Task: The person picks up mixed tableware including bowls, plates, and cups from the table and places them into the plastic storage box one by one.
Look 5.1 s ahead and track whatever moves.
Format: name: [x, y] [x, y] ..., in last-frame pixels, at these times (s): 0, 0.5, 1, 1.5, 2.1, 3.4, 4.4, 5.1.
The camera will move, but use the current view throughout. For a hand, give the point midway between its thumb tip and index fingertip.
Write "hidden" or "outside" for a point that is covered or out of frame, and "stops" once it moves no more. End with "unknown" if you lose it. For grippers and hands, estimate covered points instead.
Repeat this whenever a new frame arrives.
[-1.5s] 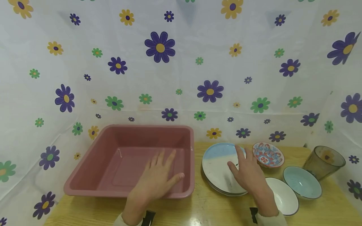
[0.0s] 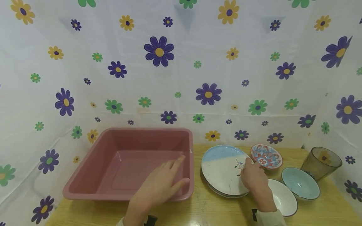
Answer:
right hand: [236, 163] [239, 165] [240, 163] [240, 162] [244, 161] [247, 157] [241, 152] [240, 155]

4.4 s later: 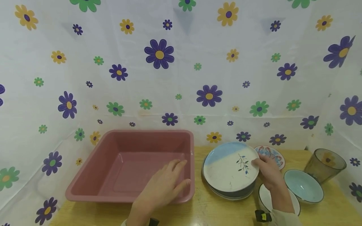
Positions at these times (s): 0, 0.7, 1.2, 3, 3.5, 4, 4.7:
white and blue plate with leaf sprig: [231, 167] [231, 167] [232, 168] hidden hidden hidden [222, 178]
left hand: [183, 167] [182, 167] [182, 167] [175, 155] [173, 153] [175, 153] [179, 152]

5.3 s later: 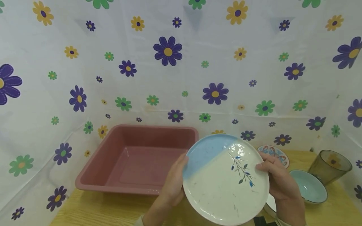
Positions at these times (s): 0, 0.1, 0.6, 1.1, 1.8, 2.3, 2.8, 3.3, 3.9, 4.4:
white and blue plate with leaf sprig: [226, 180] [225, 180] [222, 177] [217, 175] [212, 171] [203, 165] [189, 156] [174, 147] [160, 142] [153, 141]
left hand: [184, 150] [185, 151] [185, 150] [181, 149] [176, 146] [166, 143] [152, 140] [137, 136] [125, 135] [119, 135]
right hand: [239, 156] [239, 156] [236, 156] [230, 153] [225, 149] [223, 147] [214, 149] [207, 154] [197, 160] [193, 157]

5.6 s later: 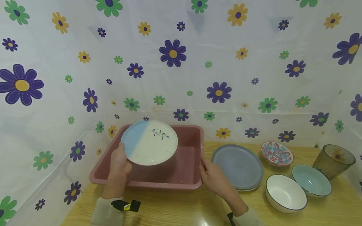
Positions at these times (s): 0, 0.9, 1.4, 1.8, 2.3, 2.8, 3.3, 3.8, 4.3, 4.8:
white and blue plate with leaf sprig: [149, 143] [144, 147] [142, 149] [142, 151] [142, 152] [142, 153] [141, 154] [142, 155] [141, 156] [141, 158]
left hand: [120, 133] [119, 142] [118, 145] [118, 146] [119, 147] [119, 148] [118, 149] [125, 155] [120, 158] [118, 161]

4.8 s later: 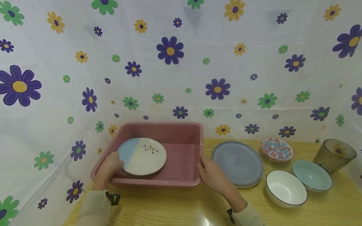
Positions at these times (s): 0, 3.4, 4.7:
left hand: [118, 159] [123, 164] [134, 147]

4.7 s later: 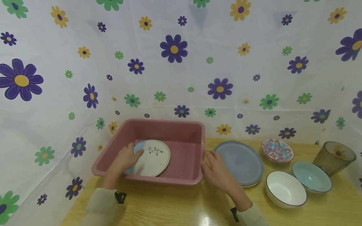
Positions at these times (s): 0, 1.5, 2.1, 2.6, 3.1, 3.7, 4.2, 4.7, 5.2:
left hand: [135, 145] [151, 143] [161, 147] [172, 153] [178, 159] [183, 164] [184, 165] stops
right hand: [196, 152] [219, 146] [230, 147] [236, 151] [241, 159] [239, 164] [242, 160] [245, 160] [246, 163]

